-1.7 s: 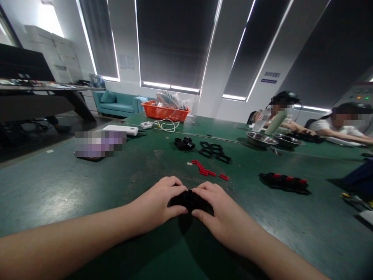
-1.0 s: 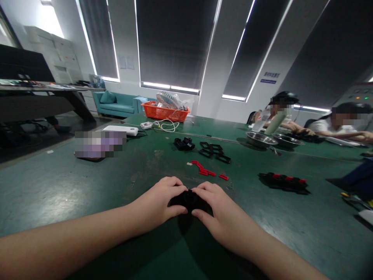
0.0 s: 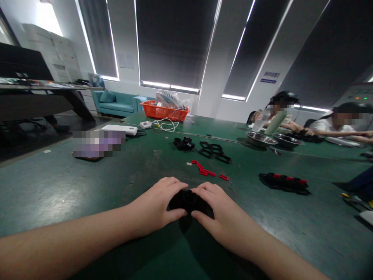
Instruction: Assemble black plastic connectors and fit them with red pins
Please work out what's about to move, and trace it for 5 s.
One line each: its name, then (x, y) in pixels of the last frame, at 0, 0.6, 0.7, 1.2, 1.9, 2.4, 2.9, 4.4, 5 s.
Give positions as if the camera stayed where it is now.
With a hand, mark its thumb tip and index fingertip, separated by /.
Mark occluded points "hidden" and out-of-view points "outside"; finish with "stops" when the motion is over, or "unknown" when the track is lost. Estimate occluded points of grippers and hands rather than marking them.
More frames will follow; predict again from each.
red pin: (224, 177) (224, 177) (224, 177) (224, 177) (224, 177) (224, 177) (224, 177) (224, 177) (216, 183)
right hand: (194, 213)/(186, 199) (195, 213)/(187, 201) (196, 213)/(187, 200) (195, 213)/(186, 194) (194, 212)/(188, 200) (194, 212)/(188, 202) (194, 212)/(188, 201) (201, 189)/(196, 178) (224, 189)/(214, 184)

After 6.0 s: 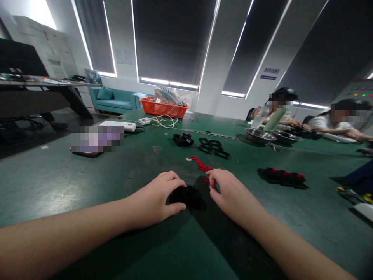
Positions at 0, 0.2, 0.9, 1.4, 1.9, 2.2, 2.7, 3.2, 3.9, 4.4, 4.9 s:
red pin: (209, 181) (208, 182) (201, 186) (198, 185) (191, 188) (194, 191) (191, 192) stops
right hand: (216, 188)/(209, 189) (216, 187)/(203, 182) (207, 188)/(196, 185) (204, 185)/(196, 184) (203, 191)/(193, 191) (202, 194)/(189, 191) (202, 197)/(179, 185) (196, 197)/(186, 195) (197, 192)/(190, 193) stops

